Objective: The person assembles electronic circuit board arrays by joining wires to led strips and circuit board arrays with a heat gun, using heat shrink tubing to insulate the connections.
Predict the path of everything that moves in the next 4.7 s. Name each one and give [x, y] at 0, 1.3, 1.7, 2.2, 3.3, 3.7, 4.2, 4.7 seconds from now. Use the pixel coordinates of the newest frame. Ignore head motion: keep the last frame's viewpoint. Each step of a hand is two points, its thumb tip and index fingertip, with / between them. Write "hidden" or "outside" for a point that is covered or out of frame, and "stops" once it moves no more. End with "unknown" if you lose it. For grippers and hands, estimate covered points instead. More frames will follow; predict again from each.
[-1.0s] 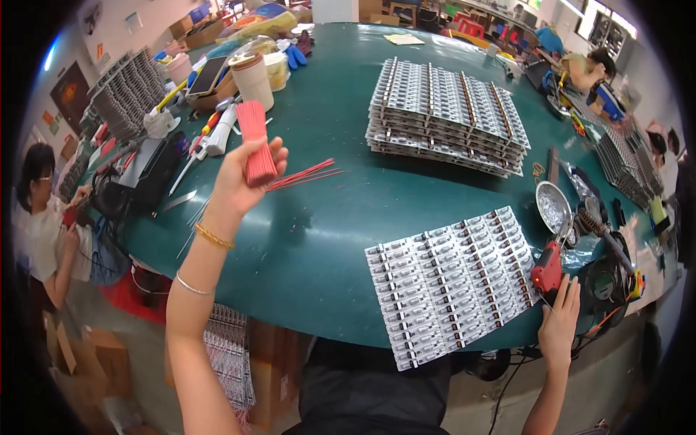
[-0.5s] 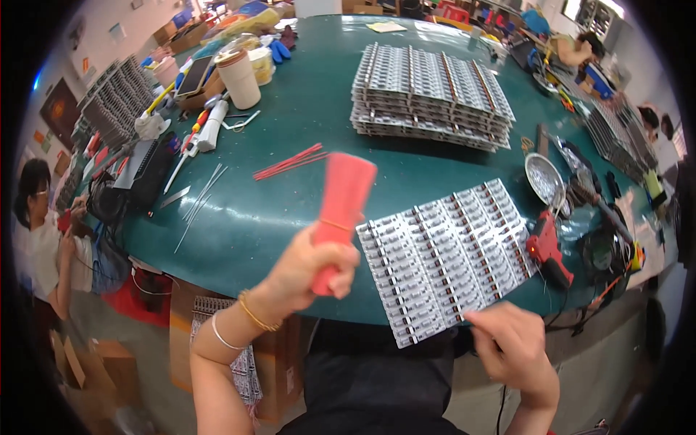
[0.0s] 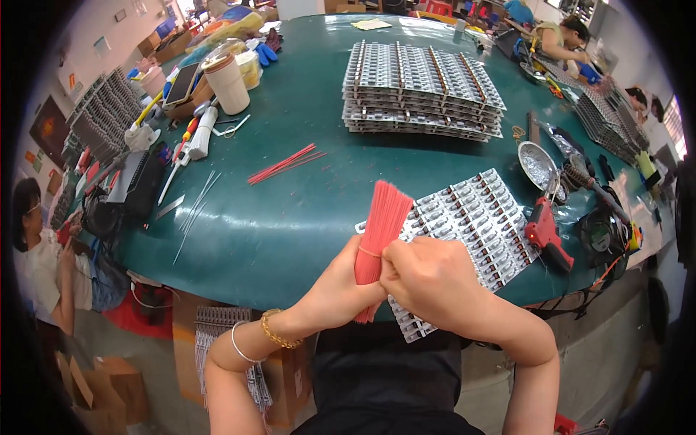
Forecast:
bundle of red wires: [376, 245] [280, 168] stops
bundle of white wires: [202, 133] [202, 133] [204, 124] [175, 131] [338, 288] [174, 203] [182, 225] [173, 201]
tan rubber band: [371, 253] [224, 136] stops
left hand: [393, 282]/[388, 249] [261, 167]/[254, 140] [213, 136]/[200, 133] [173, 127]/[190, 128] [341, 328]/[357, 280] [183, 226]/[178, 207] [187, 250]/[180, 235] [180, 225]/[172, 206]
right hand: [390, 264]/[399, 260] [494, 235]/[492, 221] [485, 235]/[474, 213] [491, 232]/[486, 216] [500, 101]/[505, 112] [525, 106]/[534, 104] [548, 144]/[546, 146] [566, 230]/[561, 225]

